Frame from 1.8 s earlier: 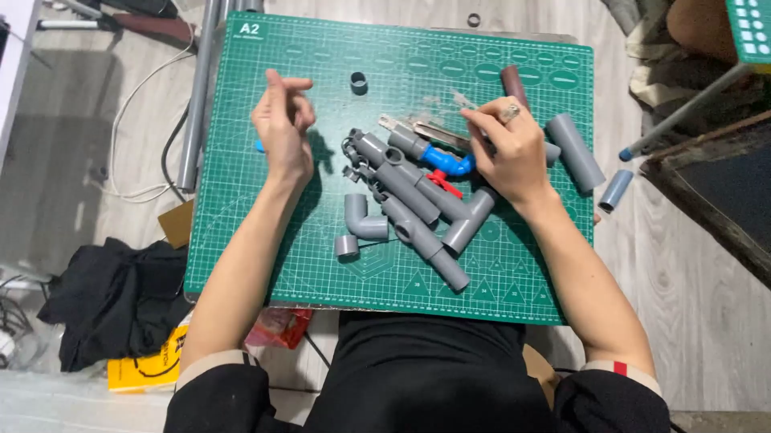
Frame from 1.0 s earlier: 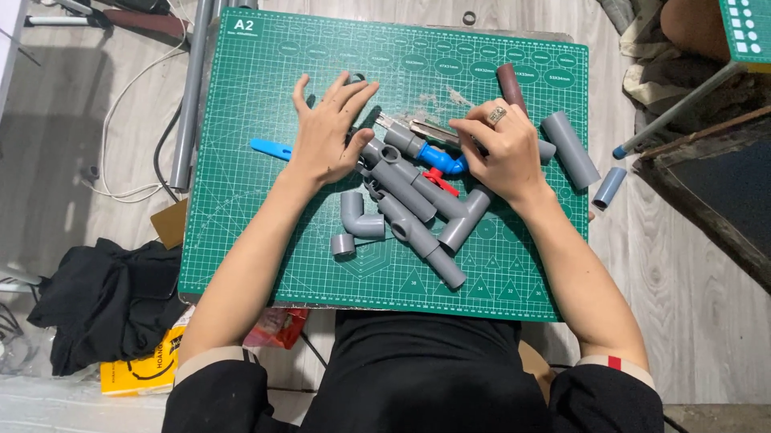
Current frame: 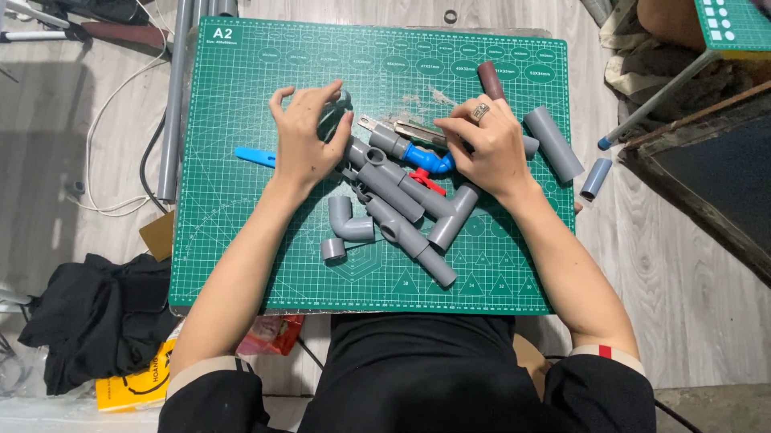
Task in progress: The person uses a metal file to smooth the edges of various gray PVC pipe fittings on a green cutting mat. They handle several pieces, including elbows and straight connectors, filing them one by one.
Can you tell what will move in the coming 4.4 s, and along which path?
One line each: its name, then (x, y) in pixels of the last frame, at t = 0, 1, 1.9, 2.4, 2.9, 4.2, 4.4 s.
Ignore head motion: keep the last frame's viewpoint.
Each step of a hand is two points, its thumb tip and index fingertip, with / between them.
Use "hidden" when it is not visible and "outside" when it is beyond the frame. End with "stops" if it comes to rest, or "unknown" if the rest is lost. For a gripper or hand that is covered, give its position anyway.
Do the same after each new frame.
short gray PVC pipe ring: (343, 97) hidden (356, 102) (347, 101) (352, 110) (365, 140) (361, 141)
long flat metal file with black handle: (426, 148) (426, 148) (459, 166) (467, 157) (497, 102) (379, 144) (375, 144)
left hand: (352, 113)/(344, 87) (325, 98)/(335, 89) (360, 127)/(371, 108) (342, 118)/(365, 106) (354, 122)/(345, 99) (374, 151)/(376, 126) (371, 151)/(371, 124)
right hand: (446, 126)/(438, 121) (493, 103)/(484, 92) (513, 196)/(513, 187) (512, 198)/(511, 176) (550, 143)/(568, 133) (428, 187)/(415, 177) (425, 187)/(411, 176)

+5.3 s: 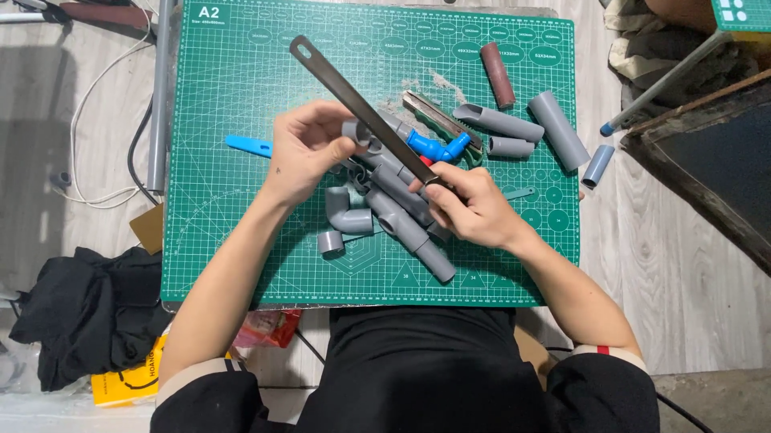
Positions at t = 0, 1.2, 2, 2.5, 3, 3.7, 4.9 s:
short gray PVC pipe ring: (355, 131) (365, 143) (352, 120) (373, 182) (368, 170) (388, 144) (404, 164)
long flat metal file with black handle: (383, 130) (383, 132) (398, 116) (444, 168) (405, 107) (397, 71) (357, 90)
left hand: (360, 140)/(360, 109) (369, 154)/(367, 123) (352, 125)/(361, 98) (392, 201)/(403, 188) (402, 189)/(399, 179) (390, 155)/(403, 113) (406, 173)/(405, 148)
right hand: (430, 183)/(411, 194) (431, 187)/(412, 198) (439, 176)/(427, 157) (467, 156)/(439, 159) (451, 172)/(481, 165) (437, 170)/(417, 169) (427, 175)/(424, 189)

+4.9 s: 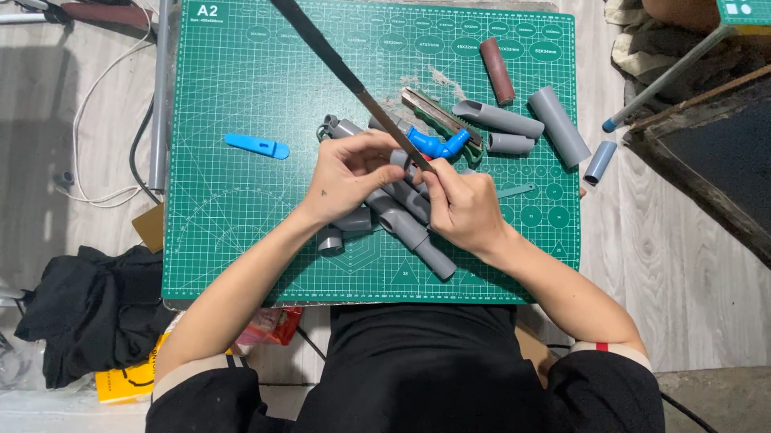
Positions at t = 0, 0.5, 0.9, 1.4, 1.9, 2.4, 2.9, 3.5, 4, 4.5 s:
short gray PVC pipe ring: (402, 161) (404, 164) (380, 142) (403, 163) (360, 118) hidden hidden (370, 134) stops
long flat metal file with black handle: (355, 87) (355, 89) (358, 95) (358, 90) (381, 80) (325, 139) (378, 128) (361, 118) (366, 115) (361, 108)
left hand: (405, 170)/(404, 145) (407, 175)/(407, 146) (387, 152)/(386, 128) (409, 173)/(407, 147) (365, 123)/(369, 90) (350, 137)/(355, 131) (392, 157)/(402, 163) (374, 141)/(374, 109) (381, 150)/(377, 118) (381, 150)/(376, 128)
right hand: (426, 172)/(424, 186) (425, 174)/(421, 188) (428, 178)/(427, 196) (424, 173)/(424, 189) (443, 163)/(425, 177) (466, 137)/(475, 110) (400, 222)/(394, 203) (428, 177)/(423, 170) (431, 179)/(426, 177) (428, 181)/(426, 184)

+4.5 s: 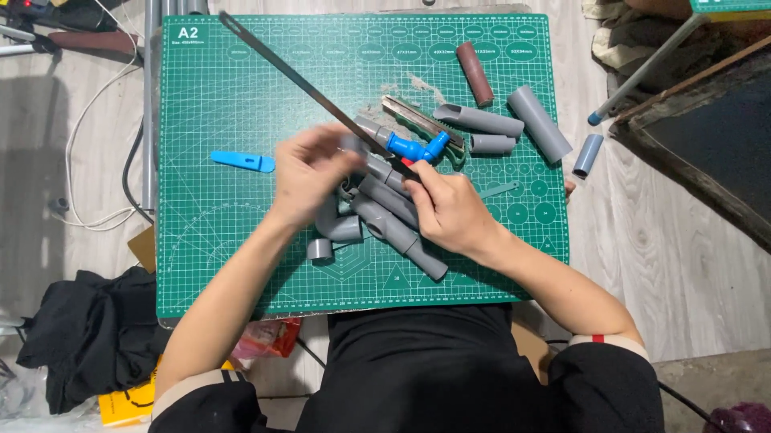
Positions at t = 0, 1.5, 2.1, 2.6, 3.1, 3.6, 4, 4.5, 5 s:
short gray PVC pipe ring: (351, 146) (337, 144) (352, 151) (334, 143) (309, 129) (325, 135) (355, 155) (352, 150) (363, 156)
long flat metal file with black handle: (341, 117) (337, 126) (334, 124) (336, 127) (340, 132) stops
left hand: (363, 157)/(357, 135) (350, 156)/(340, 129) (365, 162)/(359, 135) (345, 156)/(336, 127) (324, 139)/(315, 114) (341, 144)/(329, 119) (372, 166)/(364, 141) (370, 162)/(358, 137) (373, 166)/(371, 138)

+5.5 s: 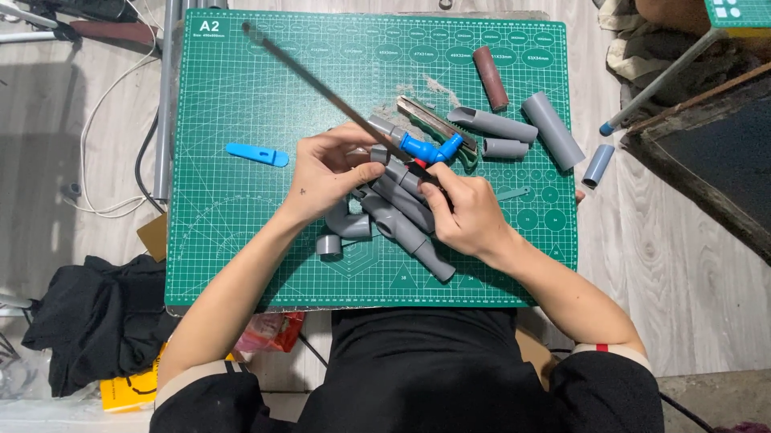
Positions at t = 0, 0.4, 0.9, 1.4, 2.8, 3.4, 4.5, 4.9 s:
short gray PVC pipe ring: (379, 155) (375, 152) (371, 149) (366, 145) (367, 154) (381, 162) (381, 163) (335, 129)
long flat metal file with black handle: (361, 120) (397, 102) (357, 136) (361, 133) (356, 139) (346, 135) (349, 138) (359, 140)
left hand: (391, 168)/(386, 136) (385, 161)/(384, 131) (378, 159)/(381, 128) (372, 152)/(375, 124) (385, 164)/(380, 138) (397, 171)/(394, 139) (396, 171)/(393, 145) (341, 142)/(338, 113)
right hand: (430, 185)/(424, 192) (444, 174)/(434, 181) (422, 183)/(419, 181) (423, 183)/(421, 182) (420, 185)/(418, 182) (417, 183)/(417, 184) (418, 184)/(415, 184) (430, 186)/(428, 187)

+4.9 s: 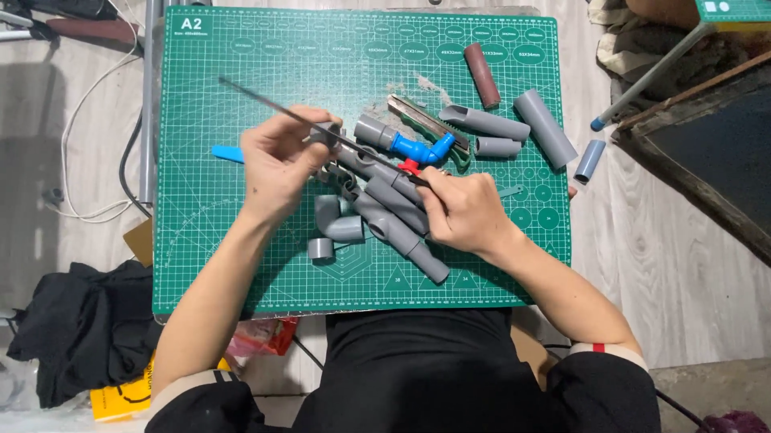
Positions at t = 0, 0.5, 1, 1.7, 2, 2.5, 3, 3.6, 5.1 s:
short gray PVC pipe ring: (325, 133) (315, 128) (335, 142) (382, 176) (367, 162) (358, 154) (358, 154) (374, 165) (373, 166)
long flat metal file with black handle: (351, 143) (351, 142) (361, 147) (346, 166) (347, 149) (360, 150) (363, 151) (359, 159) (376, 164)
left hand: (332, 146)/(328, 117) (323, 141)/(321, 112) (363, 150)/(353, 128) (384, 188)/(385, 162) (379, 174)/(377, 146) (372, 168)/(368, 140) (368, 169)/(364, 139) (380, 181)/(381, 151) (380, 181)/(379, 151)
right hand: (424, 189)/(422, 190) (419, 187)/(422, 191) (425, 183)/(426, 184) (416, 192)/(418, 194) (417, 191)/(419, 192) (426, 186)/(427, 190) (422, 184)/(435, 189) (419, 187)/(415, 178) (439, 177)/(404, 164)

